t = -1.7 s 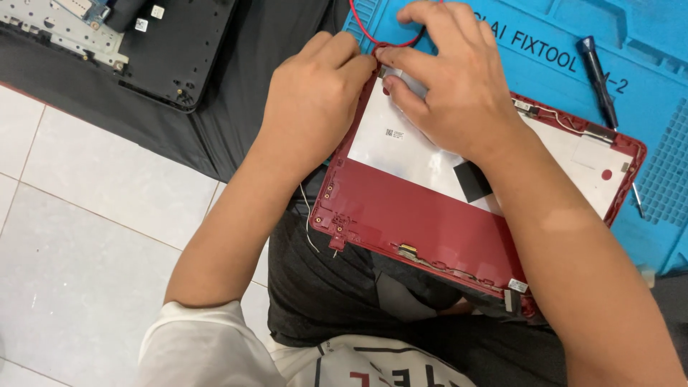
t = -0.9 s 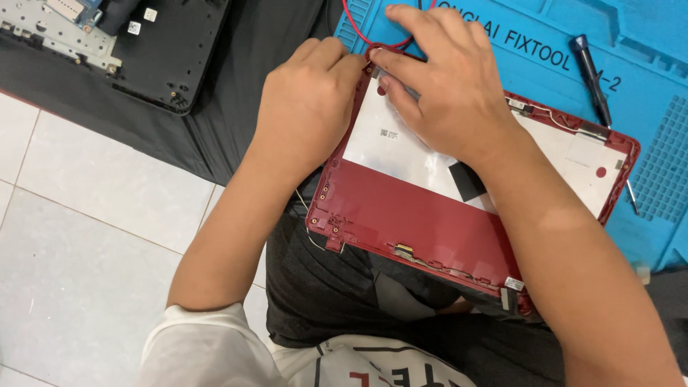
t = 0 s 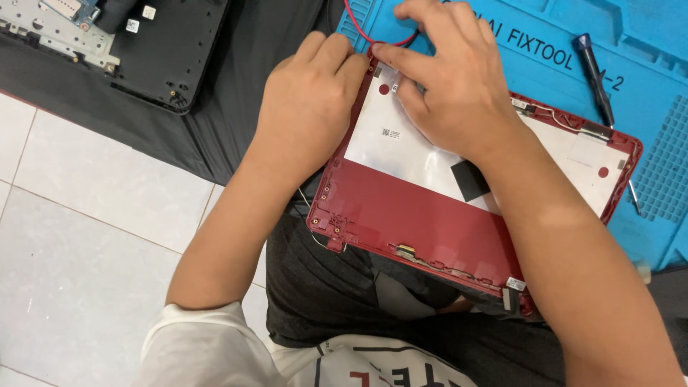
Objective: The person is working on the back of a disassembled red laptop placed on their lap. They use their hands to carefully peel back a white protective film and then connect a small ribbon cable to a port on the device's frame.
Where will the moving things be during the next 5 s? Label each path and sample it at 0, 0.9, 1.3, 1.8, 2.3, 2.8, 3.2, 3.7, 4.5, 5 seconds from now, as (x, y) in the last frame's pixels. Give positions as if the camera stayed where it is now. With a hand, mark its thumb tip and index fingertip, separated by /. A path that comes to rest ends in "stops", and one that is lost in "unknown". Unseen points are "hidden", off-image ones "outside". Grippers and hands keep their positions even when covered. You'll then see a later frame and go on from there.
thin white and black antenna wires: (302, 195) (354, 75) (344, 82) (306, 166) (235, 118) (266, 189) (274, 118) (271, 135) (278, 132) (226, 86)
left hand: (351, 81)/(355, 69) (339, 87)/(338, 86) (330, 81)/(332, 85) (289, 196)/(300, 192) (169, 159)/(166, 156) (342, 77)/(334, 76) (330, 77)/(323, 72) (342, 75)/(336, 69) (344, 64)/(329, 72) (181, 91)/(175, 78)
right hand: (411, 78)/(384, 56) (404, 91)/(375, 69) (406, 92)/(376, 72) (405, 89)/(377, 70) (406, 91)/(377, 69) (403, 93)/(377, 70) (400, 93)/(380, 71) (396, 91)/(373, 71) (387, 95)/(367, 68) (392, 87)/(369, 66)

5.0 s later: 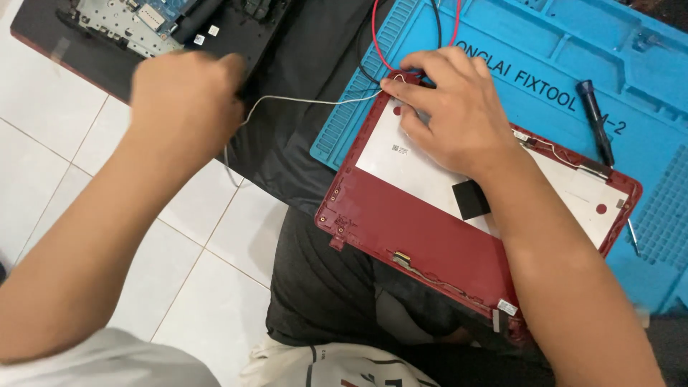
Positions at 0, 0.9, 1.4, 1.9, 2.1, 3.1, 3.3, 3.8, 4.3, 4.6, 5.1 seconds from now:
thin white and black antenna wires: (262, 99) (257, 161) (281, 154) (309, 185) (314, 166) (380, 93) (381, 94) (382, 105) stops
left hand: (225, 99)/(222, 88) (132, 218)/(169, 226) (211, 221)/(223, 192) (241, 277)/(253, 278) (231, 215)/(238, 205) (351, 125)/(355, 120) (353, 131)/(358, 118) (361, 136)/(364, 123) (352, 120)/(352, 116) (358, 138)/(363, 125) (357, 123)/(368, 111)
right hand: (408, 110)/(388, 89) (407, 106)/(386, 84) (408, 105)/(389, 81) (412, 103)/(390, 81) (411, 104)/(392, 82) (416, 106)/(399, 85) (413, 104)/(399, 85) (411, 109)/(394, 100) (416, 108)/(392, 97) (417, 110)/(393, 98) (415, 112)/(393, 103)

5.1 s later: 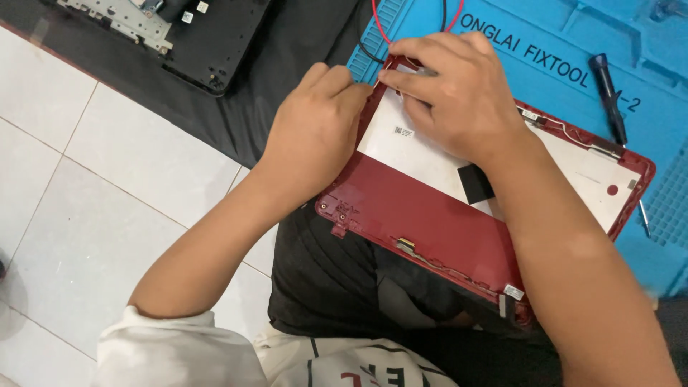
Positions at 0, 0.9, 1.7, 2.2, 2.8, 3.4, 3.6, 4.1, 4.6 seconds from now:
thin white and black antenna wires: (375, 86) (381, 93) (378, 71) (378, 69) (381, 65) (383, 64) (373, 65) (381, 69) (377, 63)
left hand: (355, 108)/(365, 94) (364, 121)/(368, 115) (356, 100)/(356, 96) (354, 105)/(357, 96) (367, 77)/(361, 74) (378, 71)/(368, 79) (364, 63)/(356, 70) (375, 68)/(362, 80) (375, 78)/(359, 81)
right hand: (415, 93)/(392, 85) (415, 93)/(396, 86) (425, 76)/(401, 60) (419, 82)/(396, 65) (418, 84)/(396, 68) stops

